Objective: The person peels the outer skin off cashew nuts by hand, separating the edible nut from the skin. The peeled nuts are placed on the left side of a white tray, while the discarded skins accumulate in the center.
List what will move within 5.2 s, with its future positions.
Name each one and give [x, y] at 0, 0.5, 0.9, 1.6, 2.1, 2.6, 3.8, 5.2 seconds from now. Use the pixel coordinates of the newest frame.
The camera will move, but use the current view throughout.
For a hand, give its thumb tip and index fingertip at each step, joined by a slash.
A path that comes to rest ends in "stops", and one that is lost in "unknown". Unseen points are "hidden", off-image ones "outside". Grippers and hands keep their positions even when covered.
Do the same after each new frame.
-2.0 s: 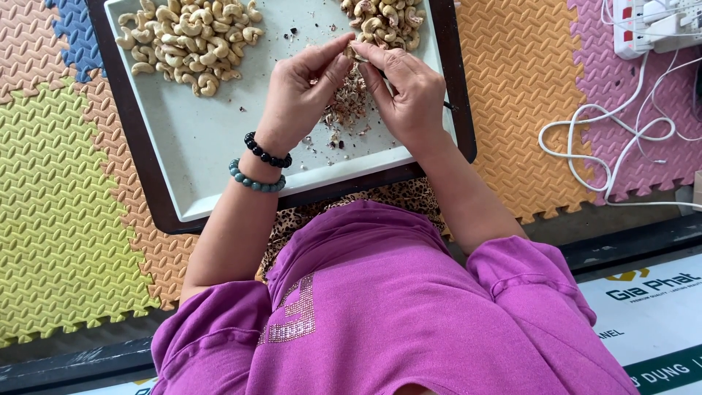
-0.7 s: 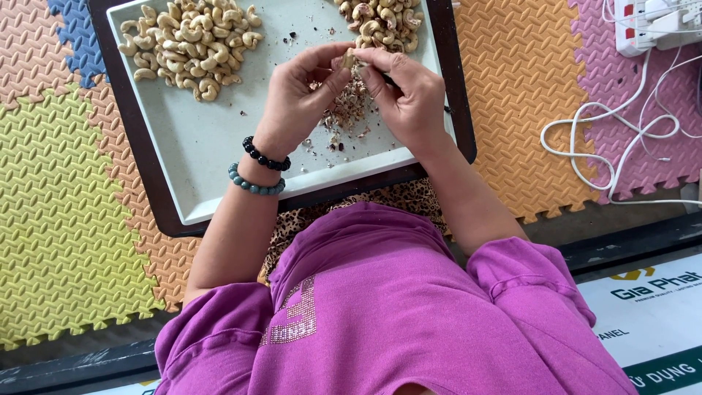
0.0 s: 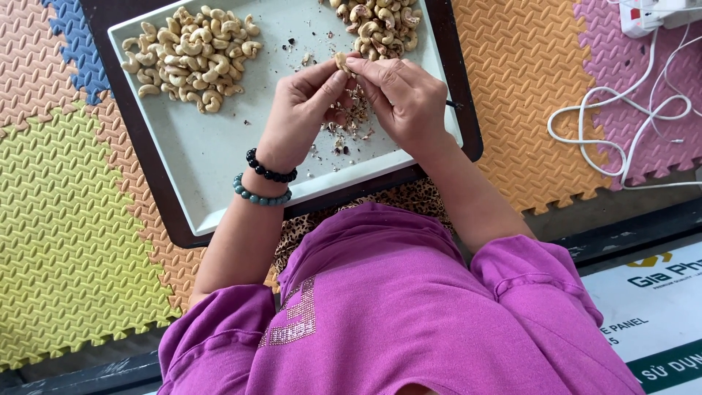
small black-handled peeling knife: [386, 83] [388, 88] [389, 85] [412, 72] [399, 75] [390, 79] [396, 57] [384, 73]
left hand: [344, 77]/[358, 61] [354, 82]/[346, 72] [355, 84]/[346, 57] [340, 2]/outside [349, 62]/[353, 34] [341, 59]/[345, 42] [351, 66]/[349, 57] [341, 64]/[338, 30]
right hand: [359, 76]/[352, 60] [357, 74]/[351, 56] [362, 66]/[356, 50] [387, 47]/[385, 32] [371, 60]/[366, 45] [360, 65]/[353, 50] [355, 57]/[371, 4] [349, 65]/[350, 27]

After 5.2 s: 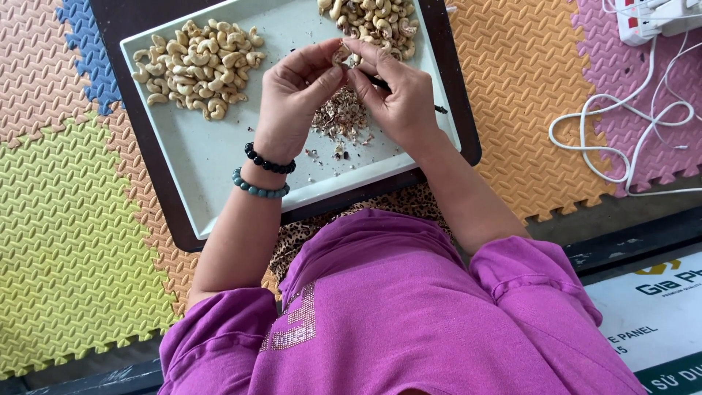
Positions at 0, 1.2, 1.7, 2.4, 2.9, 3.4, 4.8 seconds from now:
left hand: [341, 75]/[337, 44] [342, 76]/[335, 48] [344, 79]/[338, 50] [344, 82]/[341, 59] stops
right hand: [349, 76]/[349, 40] [349, 77]/[349, 43] [349, 78]/[347, 47] [347, 75]/[343, 58] [349, 79]/[343, 54] [351, 70]/[346, 53] [354, 67]/[348, 50]

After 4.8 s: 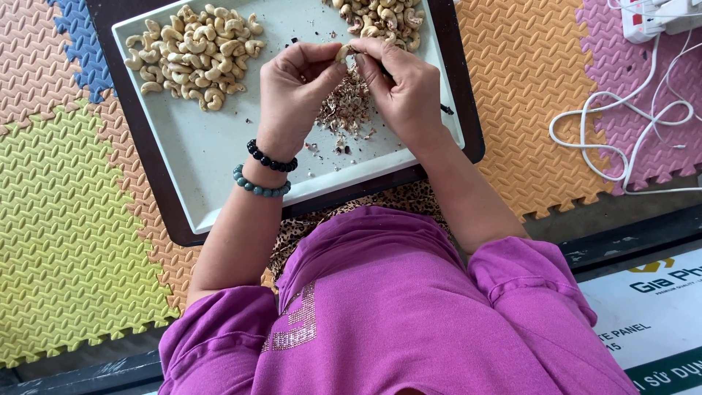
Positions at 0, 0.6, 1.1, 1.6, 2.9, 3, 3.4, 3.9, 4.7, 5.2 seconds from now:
cashew nut: [344, 53] [337, 60] [339, 49] [341, 55] [343, 60] [343, 58] [339, 59] [341, 67] [343, 60] [341, 58]
left hand: [346, 67]/[341, 50] [332, 54]/[330, 38] [344, 67]/[336, 30] [345, 74]/[340, 40] [340, 75]/[343, 46] [341, 75]/[343, 42] [347, 76]/[338, 39] [350, 84]/[342, 49] stops
right hand: [358, 58]/[352, 39] [349, 67]/[342, 46] [349, 69]/[347, 43] [351, 72]/[349, 57] [353, 68]/[349, 53] [355, 67]/[351, 51] [350, 78]/[348, 54] [352, 80]/[349, 65] [353, 75]/[352, 58] [352, 76]/[352, 53]

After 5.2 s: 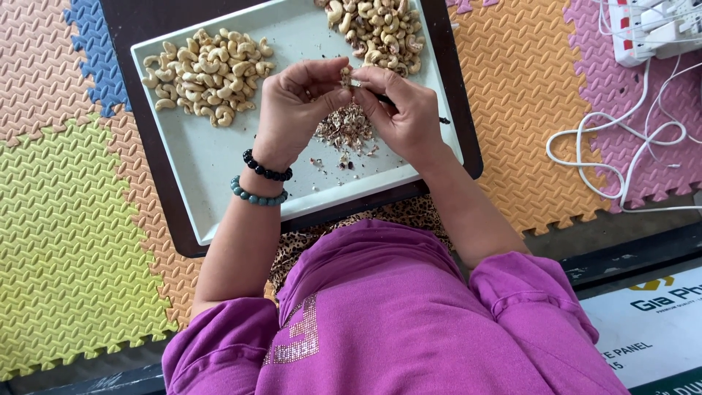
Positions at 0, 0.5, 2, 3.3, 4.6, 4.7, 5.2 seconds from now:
left hand: [353, 100]/[344, 66] [350, 99]/[348, 70] [339, 79]/[342, 61] [338, 76]/[342, 60] [353, 87]/[346, 51] stops

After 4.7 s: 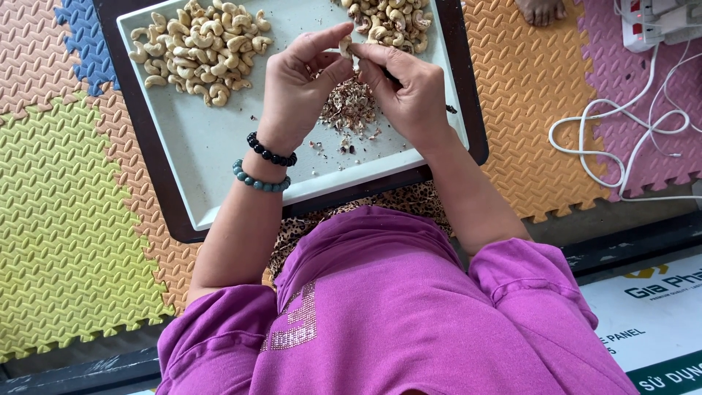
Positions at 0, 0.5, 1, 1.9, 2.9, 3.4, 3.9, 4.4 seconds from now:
left hand: [353, 65]/[348, 27] [352, 64]/[347, 31] [351, 66]/[351, 33] [349, 65]/[354, 39] [356, 70]/[359, 51] [350, 68]/[350, 31] [351, 67]/[350, 32] [355, 70]/[357, 41]

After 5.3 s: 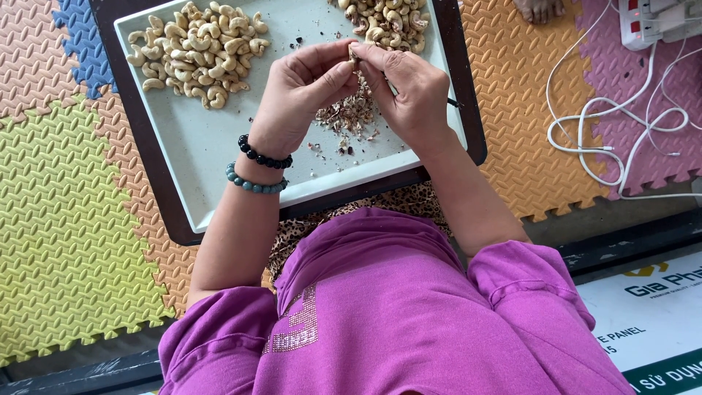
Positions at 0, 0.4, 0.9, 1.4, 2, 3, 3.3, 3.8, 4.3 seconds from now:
left hand: [349, 71]/[355, 44] [348, 69]/[357, 50] [346, 71]/[356, 54] [343, 65]/[350, 34] [344, 66]/[353, 43] [346, 71]/[357, 60] [343, 66]/[354, 43] [335, 55]/[336, 38] [341, 58]/[343, 41]
right hand: [361, 64]/[355, 47] [366, 58]/[358, 41] [362, 59]/[353, 45] [359, 66]/[354, 45] [357, 68]/[352, 47] [360, 67]/[351, 53] [366, 61]/[360, 38] [359, 69]/[352, 52] [352, 75]/[353, 45]

